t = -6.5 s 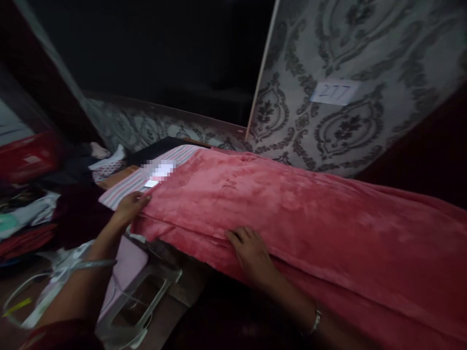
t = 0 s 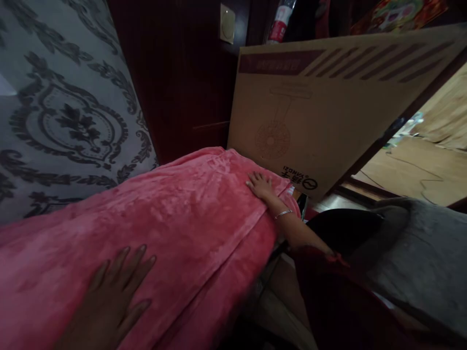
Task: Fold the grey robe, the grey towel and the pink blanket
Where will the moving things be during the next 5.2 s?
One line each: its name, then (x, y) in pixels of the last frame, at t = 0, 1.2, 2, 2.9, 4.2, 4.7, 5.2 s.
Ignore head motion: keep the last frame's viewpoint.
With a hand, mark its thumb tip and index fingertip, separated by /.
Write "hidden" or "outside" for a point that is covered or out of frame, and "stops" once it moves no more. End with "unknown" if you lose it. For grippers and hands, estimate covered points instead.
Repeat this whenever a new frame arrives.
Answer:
pink fleece blanket: (95, 248) (55, 298) (71, 296) stops
right hand: (245, 182)/(246, 174) (224, 224)/(219, 208) (223, 251)/(213, 236) (199, 316)/(182, 292) outside (147, 349)/(138, 343) outside

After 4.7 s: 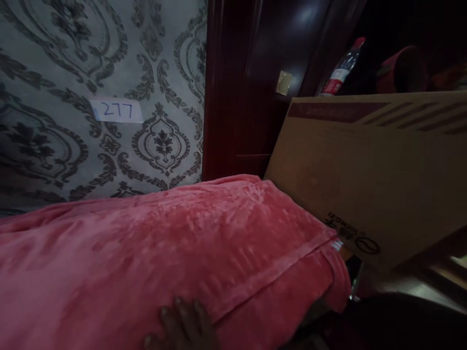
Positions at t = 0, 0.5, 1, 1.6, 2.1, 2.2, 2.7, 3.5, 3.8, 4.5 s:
pink fleece blanket: (124, 258) (124, 258) (124, 258) (124, 258) (156, 263) (158, 262) (152, 264) (204, 245) stops
right hand: outside/(145, 341) outside/(145, 349) outside outside outside outside outside outside (129, 288)/(138, 270) (77, 243)/(88, 219)

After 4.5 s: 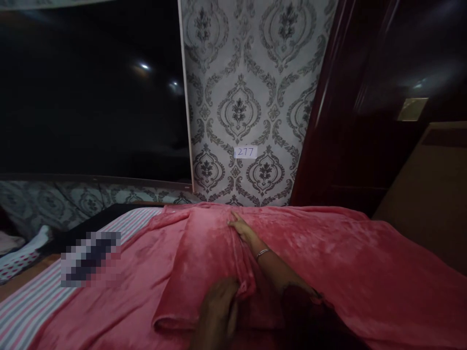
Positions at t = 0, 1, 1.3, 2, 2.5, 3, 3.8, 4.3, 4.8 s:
pink fleece blanket: (292, 261) (305, 264) (304, 262) (306, 262) (290, 258) (281, 252) (256, 258) (276, 261) (270, 258)
left hand: (231, 299)/(241, 283) (268, 312)/(277, 308) (270, 331)/(279, 311) (193, 292)/(185, 277) (193, 300)/(186, 279) (197, 308)/(197, 272) (120, 310)/(126, 293) (159, 292)/(159, 272) (201, 334)/(216, 294)
right hand: (227, 221)/(227, 209) (254, 225)/(253, 212) (253, 231)/(253, 215) (257, 246)/(251, 230) (195, 236)/(203, 218) (213, 226)/(212, 214) (183, 234)/(180, 225) (222, 227)/(224, 219) unknown

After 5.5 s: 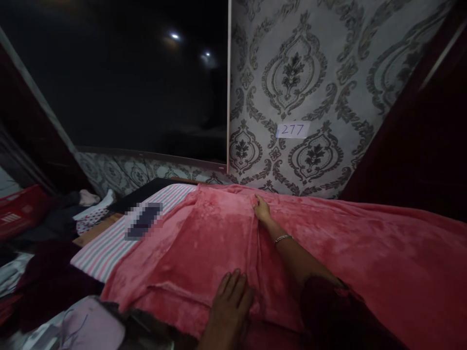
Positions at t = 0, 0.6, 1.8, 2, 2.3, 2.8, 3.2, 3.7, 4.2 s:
pink fleece blanket: (310, 248) (310, 253) (310, 253) (310, 253) (310, 253) (310, 253) (315, 257) (315, 256) (307, 255)
left hand: (245, 312)/(255, 290) (206, 263)/(204, 242) (223, 202)/(217, 194) (224, 204)/(219, 197) (224, 232)/(220, 216) (239, 253)/(235, 241) (253, 287)/(252, 283) (257, 290)/(260, 293) (208, 250)/(202, 230)
right hand: (254, 205)/(254, 194) (231, 222)/(238, 208) (237, 207)/(244, 199) (237, 210)/(243, 201) (231, 238)/(236, 220) (260, 263)/(256, 241) (270, 272)/(262, 254) (270, 272)/(262, 256) (244, 248)/(252, 225)

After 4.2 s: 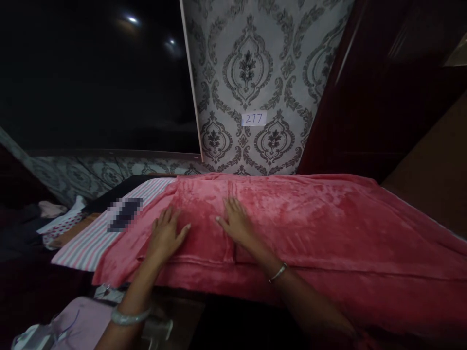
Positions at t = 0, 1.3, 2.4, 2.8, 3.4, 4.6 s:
left hand: (188, 226)/(182, 212) (197, 199)/(192, 192) (199, 187)/(195, 182) (198, 187)/(194, 181) (207, 218)/(207, 207) (231, 256)/(233, 241)
right hand: (218, 219)/(224, 202) (212, 204)/(218, 195) (214, 191)/(223, 184) (213, 190)/(223, 183) (213, 236)/(218, 217) (248, 262)/(246, 243)

